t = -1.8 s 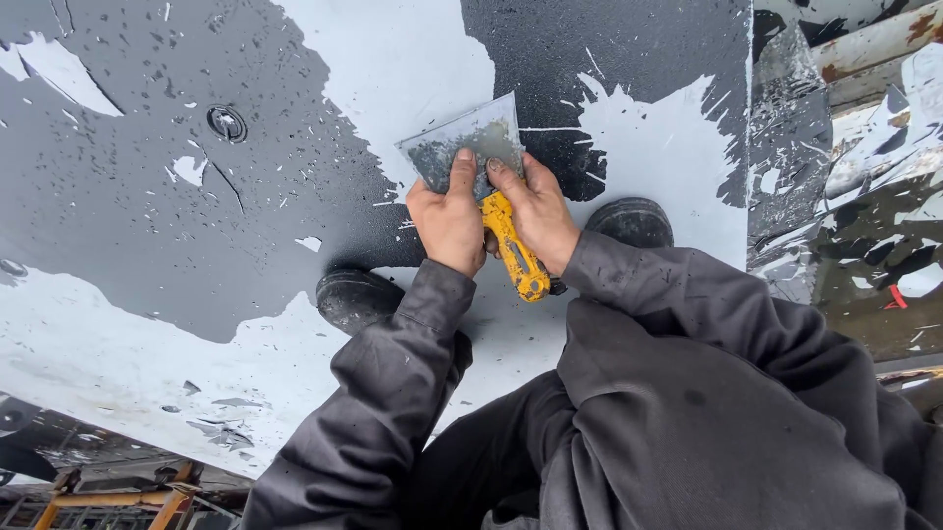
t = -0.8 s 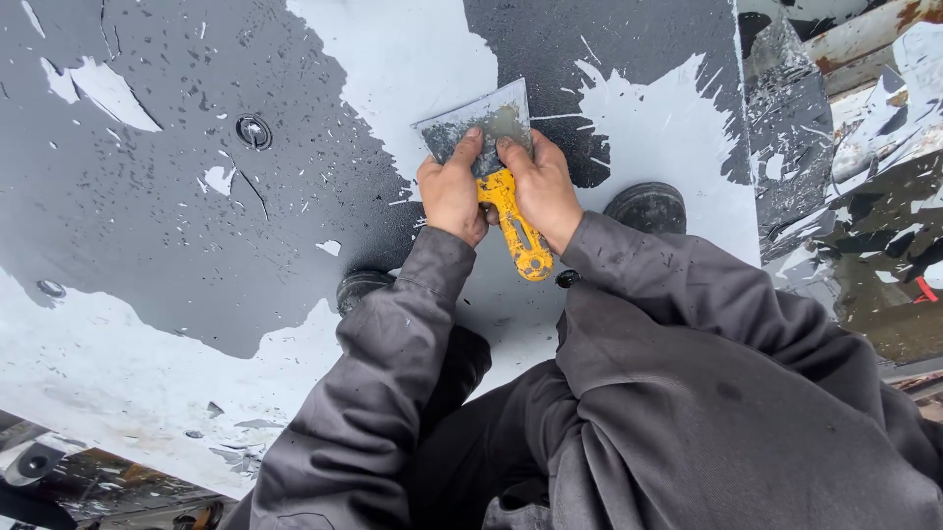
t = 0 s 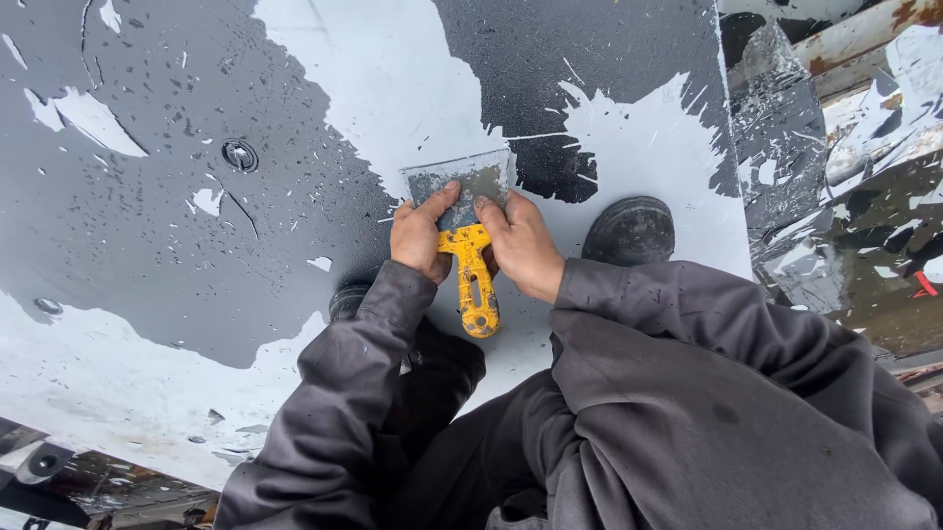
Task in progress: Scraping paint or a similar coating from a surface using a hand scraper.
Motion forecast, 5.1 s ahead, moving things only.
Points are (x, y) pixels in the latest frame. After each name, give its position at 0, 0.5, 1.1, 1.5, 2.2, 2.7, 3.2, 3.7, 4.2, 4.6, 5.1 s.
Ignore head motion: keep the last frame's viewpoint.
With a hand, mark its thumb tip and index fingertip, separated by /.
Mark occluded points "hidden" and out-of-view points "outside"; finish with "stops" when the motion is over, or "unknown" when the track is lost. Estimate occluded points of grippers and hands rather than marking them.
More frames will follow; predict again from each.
yellow-handled metal scraper: (464, 233) (468, 186) (490, 107) (463, 226) (503, 102) (450, 203) (518, 118) (473, 207) (535, 139) (503, 198) (496, 203)
left hand: (450, 189)/(452, 185) (451, 136)/(456, 128) (472, 59)/(475, 61) (444, 182)/(449, 175) (482, 49)/(489, 51) (420, 166)/(423, 160) (498, 67)/(500, 65) (439, 167)/(448, 158) (519, 91)/(527, 96) (473, 158)/(489, 145) (454, 167)/(442, 159)
right hand: (482, 202)/(468, 202) (485, 155)/(471, 152) (511, 80)/(499, 83) (479, 190)/(467, 194) (519, 69)/(506, 79) (461, 168)/(450, 173) (541, 81)/(522, 85) (476, 165)/(467, 166) (551, 100)/(532, 102) (504, 155)/(489, 157) (494, 158)/(485, 166)

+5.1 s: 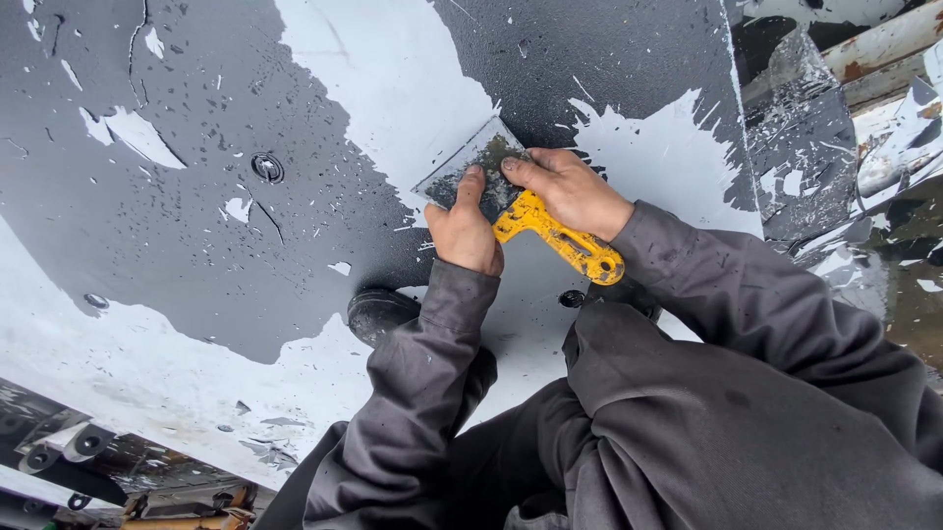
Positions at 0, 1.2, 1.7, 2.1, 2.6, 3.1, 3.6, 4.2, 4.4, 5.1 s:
yellow-handled metal scraper: (514, 208) (478, 203) (466, 215) (464, 218) (451, 191) (490, 116) (461, 145) (487, 125) (478, 139) (556, 85)
left hand: (473, 172)/(461, 164) (449, 168)/(450, 157) (442, 179)/(441, 158) (442, 167)/(442, 152) (434, 155)/(433, 145) (466, 63)/(465, 61) (432, 107)/(429, 96) (445, 89)/(442, 83) (442, 106)/(437, 88) (526, 38)/(520, 34)
right hand: (512, 163)/(502, 171) (481, 163)/(471, 171) (475, 177)/(461, 183) (478, 181)/(463, 184) (466, 156)/(458, 166) (503, 67)/(490, 80) (471, 108)/(458, 118) (496, 74)/(490, 71) (485, 109)/(477, 105) (571, 45)/(553, 49)

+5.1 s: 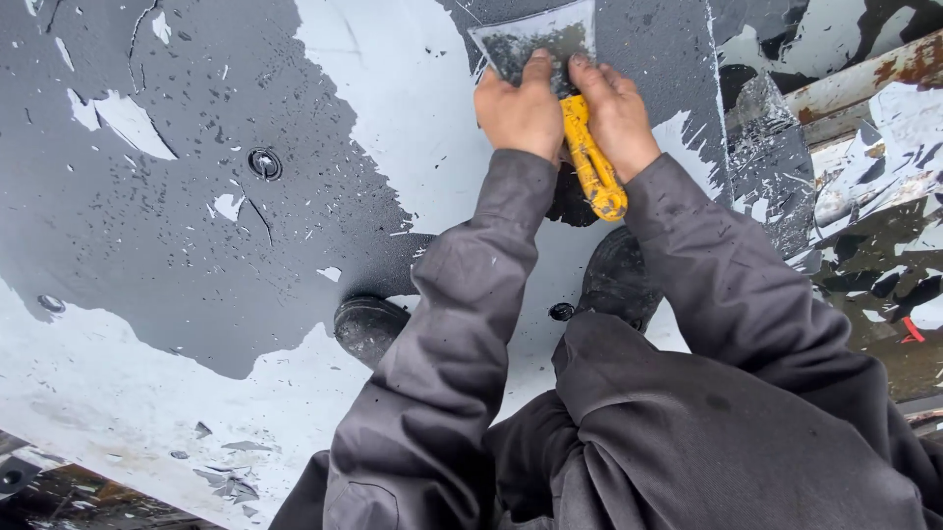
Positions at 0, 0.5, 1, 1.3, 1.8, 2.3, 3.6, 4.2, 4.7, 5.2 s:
yellow-handled metal scraper: (566, 100) (478, 187) (512, 165) (630, 103) (517, 217) (849, 91) (583, 247) (526, 181) (489, 156) (469, 179)
left hand: (540, 54)/(534, 51) (445, 151)/(438, 135) (479, 131)/(474, 118) (604, 64)/(601, 56) (474, 173)/(491, 172) (468, 143)/(473, 82) (510, 187)/(505, 175) (499, 214)/(482, 224) (465, 128)/(466, 135) (436, 156)/(435, 162)
right hand: (582, 63)/(563, 67) (479, 142)/(465, 151) (516, 125)/(500, 130) (645, 77)/(622, 79) (537, 212)/(523, 185) (818, 120)/(842, 109) (605, 276)/(615, 256) (539, 219)/(526, 225) (485, 188)/(474, 205) (478, 211)/(465, 222)

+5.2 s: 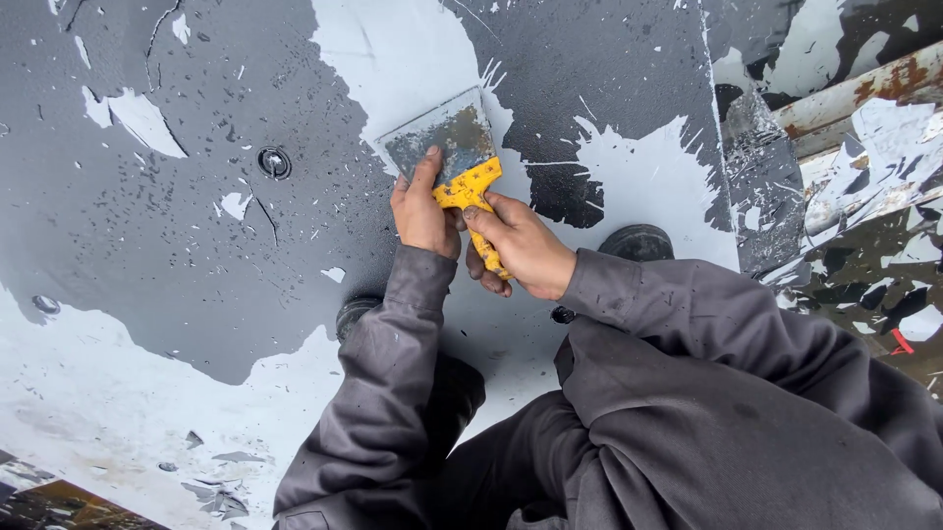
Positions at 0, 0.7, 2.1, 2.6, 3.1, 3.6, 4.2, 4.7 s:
yellow-handled metal scraper: (464, 178) (455, 175) (472, 84) (450, 171) (486, 87) (598, 241) (607, 205) (606, 195)
left hand: (431, 154)/(430, 160) (426, 143)/(428, 146) (445, 38)/(449, 36) (420, 135)/(426, 137) (455, 33)/(454, 42) (592, 209)/(598, 204) (583, 161)/(580, 166) (587, 148)/(583, 146)
right hand: (473, 212)/(459, 223) (452, 210)/(443, 225) (466, 88)/(450, 118) (441, 187)/(427, 217) (488, 103)/(470, 134) (623, 223)/(630, 204) (629, 178)/(633, 176) (628, 168)/(627, 163)

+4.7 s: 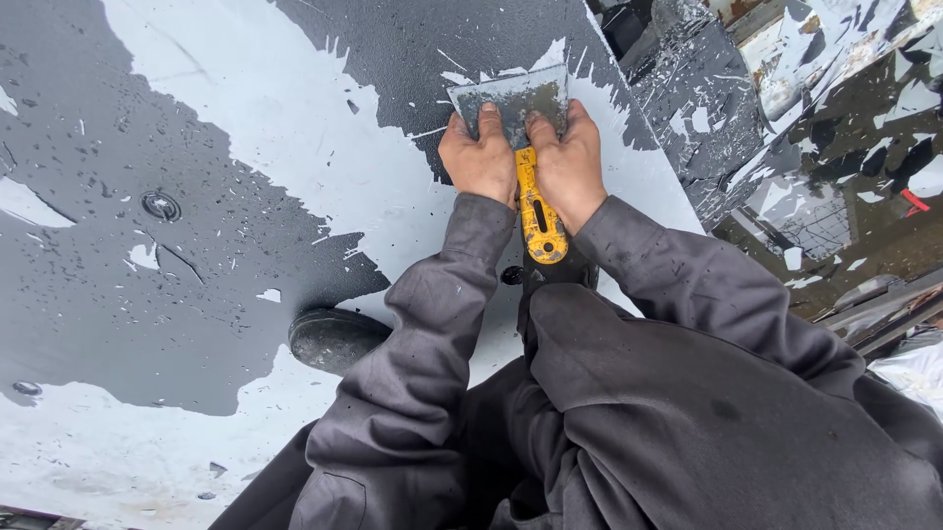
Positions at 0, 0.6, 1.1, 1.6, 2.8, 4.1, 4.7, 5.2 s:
yellow-handled metal scraper: (525, 152) (506, 47) (522, 199) (517, 166) (491, 88) (469, 145) (516, 144) (562, 137)
left hand: (489, 106)/(488, 103) outside (488, 155)/(491, 144) (481, 115)/(488, 127) (467, 16)/(472, 24) (413, 115)/(447, 120) (468, 128)/(494, 122) (506, 115)/(534, 104)
right hand: (535, 118)/(536, 110) (520, 1)/(525, 3) (532, 169)/(533, 166) (524, 137)/(529, 132) (511, 59)/(516, 56) (455, 108)/(486, 82) (499, 121)/(524, 91) (545, 113)/(561, 75)

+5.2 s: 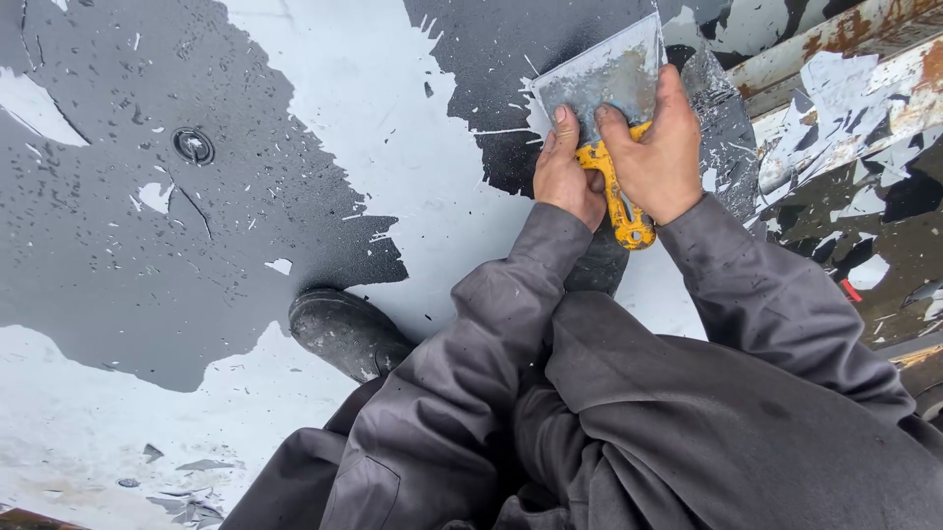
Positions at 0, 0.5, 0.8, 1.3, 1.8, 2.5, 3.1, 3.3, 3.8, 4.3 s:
yellow-handled metal scraper: (609, 138) (599, 145) (522, 164) (591, 154) (564, 166) (566, 161) (576, 166) (566, 170) (516, 192) (519, 191)
left hand: (558, 110)/(581, 109) (551, 109)/(576, 104) (477, 143)/(512, 131) (550, 110)/(573, 113) (524, 132)/(545, 133) (528, 119)/(552, 116) (537, 124)/(560, 127) (528, 127)/(549, 127) (471, 164)/(498, 158) (479, 159)/(505, 152)
right hand: (605, 109)/(629, 76) (596, 113)/(626, 89) (516, 142)/(545, 120) (588, 128)/(615, 105) (557, 144)/(584, 122) (567, 136)/(617, 107) (572, 145)/(598, 118) (562, 146)/(588, 124) (507, 176)/(530, 153) (512, 174)/(540, 146)

